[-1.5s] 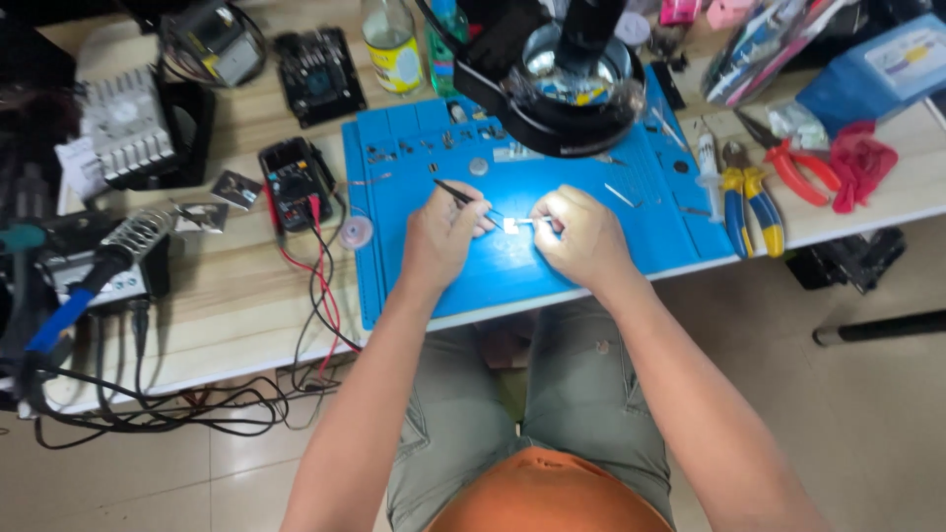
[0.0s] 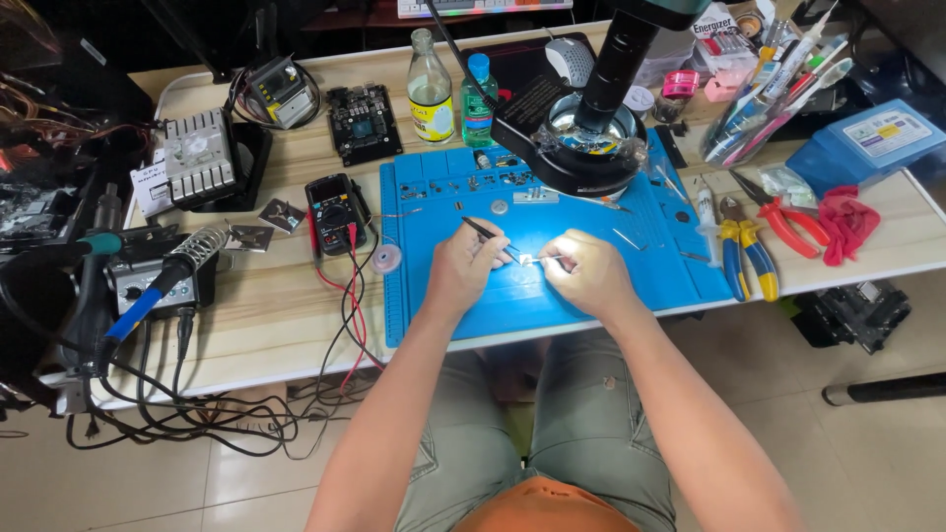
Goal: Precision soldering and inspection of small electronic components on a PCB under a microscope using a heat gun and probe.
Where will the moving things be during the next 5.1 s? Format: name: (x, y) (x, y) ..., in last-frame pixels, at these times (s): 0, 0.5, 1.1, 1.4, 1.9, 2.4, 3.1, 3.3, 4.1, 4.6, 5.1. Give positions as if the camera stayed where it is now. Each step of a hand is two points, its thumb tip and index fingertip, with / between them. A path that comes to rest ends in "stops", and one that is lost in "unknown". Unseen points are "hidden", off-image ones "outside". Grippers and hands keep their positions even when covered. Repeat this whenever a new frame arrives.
cotton swab: (550, 257) (551, 258) (544, 253) (548, 257) (548, 251) (548, 260) (549, 260) (549, 255) (546, 259) (549, 260) (568, 239)
right hand: (546, 258)/(545, 260) (549, 257)/(547, 261) (548, 254)/(546, 254) (550, 257)/(548, 259) (551, 255)/(549, 257) (548, 258)/(548, 261) (545, 261)/(542, 261) (550, 258)/(547, 259) (546, 258)/(545, 261) (548, 258)/(546, 260) (568, 242)/(564, 242)

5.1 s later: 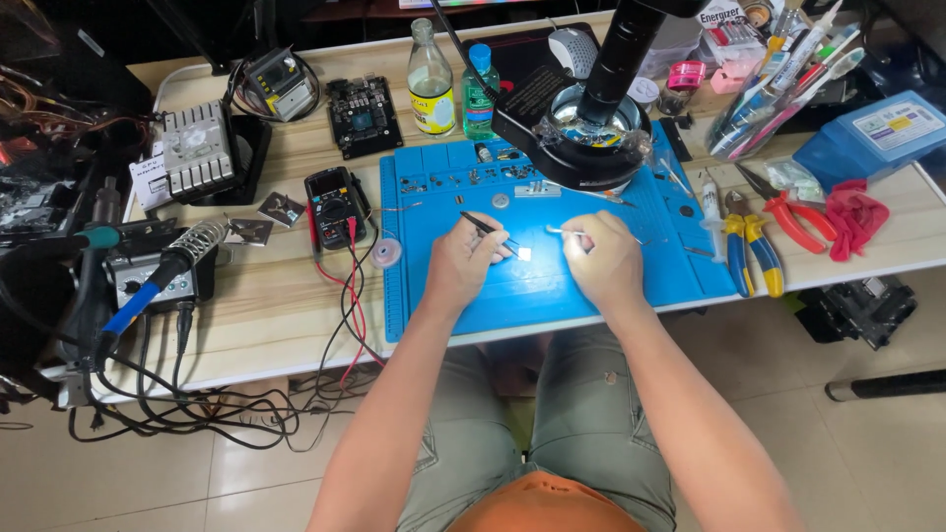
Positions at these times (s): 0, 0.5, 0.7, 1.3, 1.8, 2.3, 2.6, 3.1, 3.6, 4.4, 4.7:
black tweezers: (489, 232) (491, 233) (490, 232) (471, 224) (459, 219) (479, 227) (488, 228) (484, 227) (492, 235) stops
cotton swab: (571, 232) hidden hidden hidden hidden (573, 240) (577, 242) (572, 245) (571, 246) (569, 244) (566, 252)
left hand: (504, 230)/(502, 229) (506, 232)/(504, 232) (504, 232)/(504, 230) (487, 221)/(485, 219) (473, 217)/(472, 214) (491, 225)/(490, 220) (498, 229)/(497, 224) (497, 228)/(496, 221) (503, 237)/(502, 230) (509, 233)/(508, 224) (507, 231)/(507, 225)
right hand: (571, 236)/(566, 235) (556, 245)/(557, 236) (536, 256)/(540, 242) (518, 257)/(528, 250) (520, 258)/(530, 259) (566, 245)/(564, 242) (580, 253)/(580, 239) (574, 247)/(578, 252) (577, 247)/(579, 254) (576, 243)/(576, 251) (570, 249)/(570, 255)

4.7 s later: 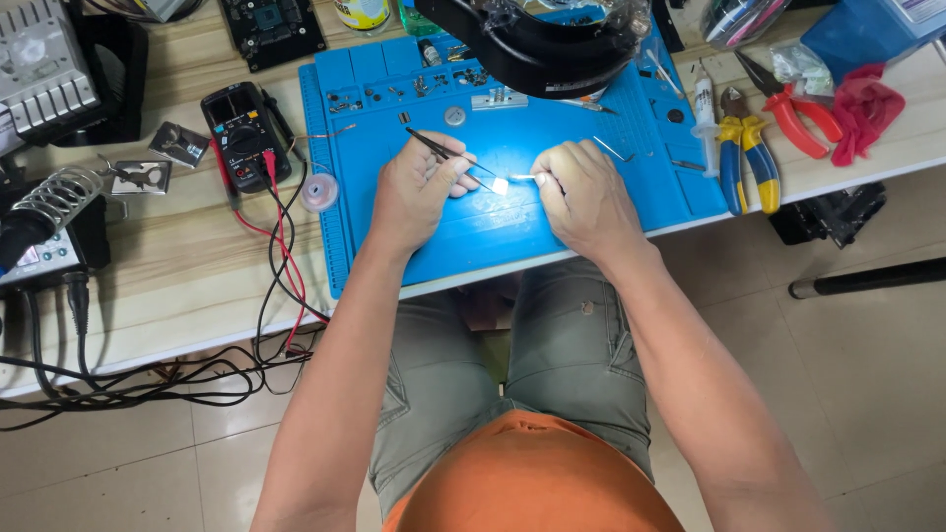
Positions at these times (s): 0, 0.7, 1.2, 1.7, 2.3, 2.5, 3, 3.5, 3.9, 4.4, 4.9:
right hand: (540, 174)/(541, 181) (523, 180)/(529, 187) (522, 175)/(523, 180) (527, 176)/(528, 180) (527, 182)/(528, 187) (527, 182)/(527, 187) (520, 184)/(524, 190) (526, 180)/(530, 183) stops

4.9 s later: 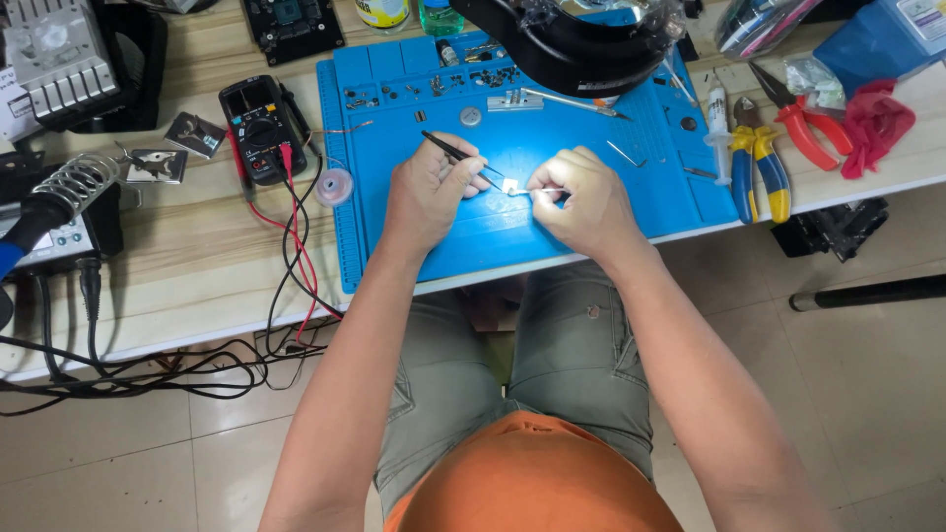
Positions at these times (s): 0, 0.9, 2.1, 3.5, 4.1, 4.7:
cotton swab: (537, 191) (533, 195) (544, 179) (548, 175) (547, 176) (536, 181)
right hand: (545, 183)/(542, 192) (525, 196)/(523, 193) (535, 176)/(533, 177) (540, 173)/(542, 177) (540, 172)/(540, 175) (541, 182)/(543, 189)

